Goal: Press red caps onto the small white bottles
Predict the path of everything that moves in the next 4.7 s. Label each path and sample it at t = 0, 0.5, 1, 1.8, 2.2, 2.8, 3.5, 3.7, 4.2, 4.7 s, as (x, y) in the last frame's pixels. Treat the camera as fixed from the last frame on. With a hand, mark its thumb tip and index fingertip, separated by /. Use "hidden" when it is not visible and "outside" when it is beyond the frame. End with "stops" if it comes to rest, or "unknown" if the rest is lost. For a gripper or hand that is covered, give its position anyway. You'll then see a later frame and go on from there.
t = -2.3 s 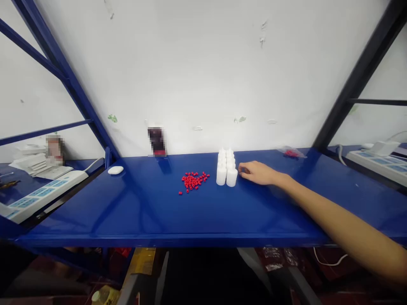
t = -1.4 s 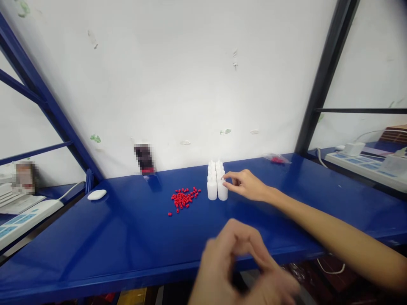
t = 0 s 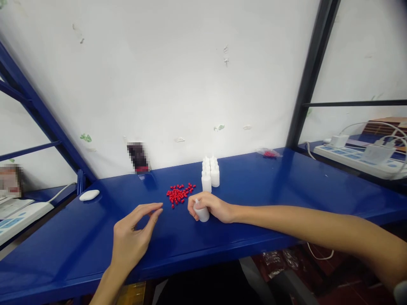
small white bottle: (202, 212) (198, 202) (198, 205) (201, 203) (204, 200) (201, 205) (204, 202) (203, 201) (199, 203) (198, 204)
white nozzle top: hidden hidden hidden (164, 177) (148, 192) (142, 193) stops
small red cap: hidden hidden hidden (162, 171) (154, 177) (142, 187) stops
left hand: (161, 213)/(162, 208) (192, 191)/(193, 191) (193, 196)/(192, 195) (164, 172)/(163, 168) (148, 186)/(150, 182) (173, 209)/(173, 209) (175, 206)/(180, 205) (176, 206)/(181, 204) (173, 207)/(172, 205) (170, 205)/(170, 205)
right hand: (195, 207)/(197, 215) (188, 187)/(190, 207) (189, 191)/(193, 209) (188, 185)/(190, 202) (193, 190)/(194, 203) (190, 198)/(197, 213) (194, 195)/(200, 207) (192, 189)/(198, 205) (189, 192)/(196, 209) (188, 192)/(195, 210)

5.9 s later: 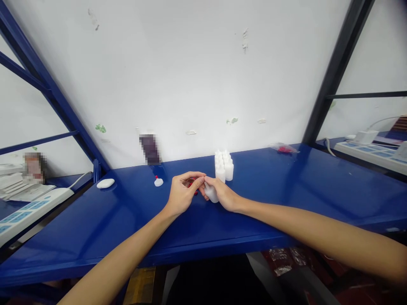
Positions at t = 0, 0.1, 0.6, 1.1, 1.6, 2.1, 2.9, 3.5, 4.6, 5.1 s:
white nozzle top: hidden hidden hidden hidden hidden hidden hidden hidden (203, 185) (155, 177)
small red cap: hidden hidden hidden hidden hidden hidden (192, 194) (204, 189) (198, 182) (152, 173)
left hand: (205, 178)/(206, 178) (205, 178)/(206, 179) (206, 185)/(206, 179) (208, 188)/(211, 188) (153, 171)/(153, 172) (165, 173)/(167, 175) (192, 195)/(194, 197) (204, 191)/(206, 189) (197, 179)/(198, 180) (157, 171)/(154, 173)
right hand: (204, 175)/(206, 197) (204, 175)/(206, 197) (202, 180)/(207, 198) (203, 182)/(200, 182) (200, 190)/(203, 197) (204, 190)/(202, 199) (208, 185)/(214, 201) (208, 183)/(213, 197) (204, 179)/(204, 186) (202, 200)/(208, 202)

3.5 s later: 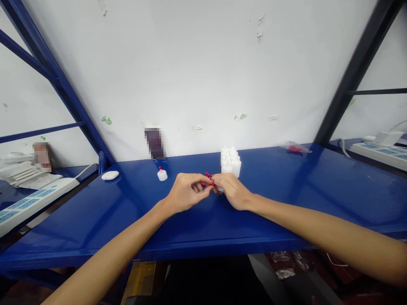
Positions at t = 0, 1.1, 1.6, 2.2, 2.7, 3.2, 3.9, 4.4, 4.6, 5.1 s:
white nozzle top: hidden (211, 180) (161, 171) stops
small red cap: (212, 185) (206, 176) (158, 166) stops
small red cap: hidden hidden hidden hidden hidden hidden (208, 183) (219, 171) (218, 171) hidden
left hand: (212, 187)/(213, 185) (204, 174)/(206, 176) (163, 164)/(159, 166) (200, 193)/(202, 190) (202, 194)/(203, 193) (197, 190)/(197, 190) (209, 185)/(207, 186) (221, 170)/(221, 172) (218, 170)/(219, 174) (223, 176)/(222, 174)
right hand: (215, 179)/(220, 193) (212, 174)/(211, 182) (209, 196)/(215, 199) (215, 192)/(209, 191) (214, 194)/(220, 199) (215, 179)/(220, 196) (211, 180)/(216, 200) (219, 167)/(218, 180) (218, 169)/(217, 181) (216, 167)/(215, 185)

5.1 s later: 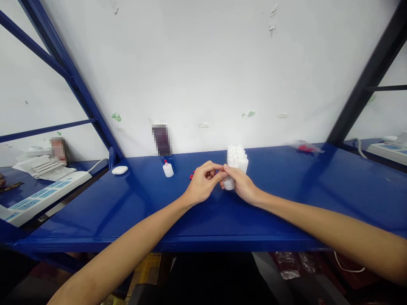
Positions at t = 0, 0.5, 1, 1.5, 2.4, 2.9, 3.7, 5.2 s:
small white bottle: (233, 168) (233, 168) (233, 168) (233, 168) (233, 168) (233, 168) (231, 173) (237, 188)
small red cap: hidden hidden hidden (173, 143) (165, 158) stops
left hand: (229, 174)/(228, 172) (230, 178)/(228, 175) (230, 184)/(230, 183) (178, 147)/(177, 147) (158, 153)/(162, 155) (198, 184)/(202, 182) (204, 187)/(208, 186) (233, 176)/(230, 175)
right hand: (223, 164)/(221, 182) (219, 169)/(219, 175) (220, 176)/(217, 168) (213, 182)/(212, 180) (247, 138)/(238, 145) (230, 156)/(229, 156) (230, 160)/(233, 162) (223, 172)/(229, 191)

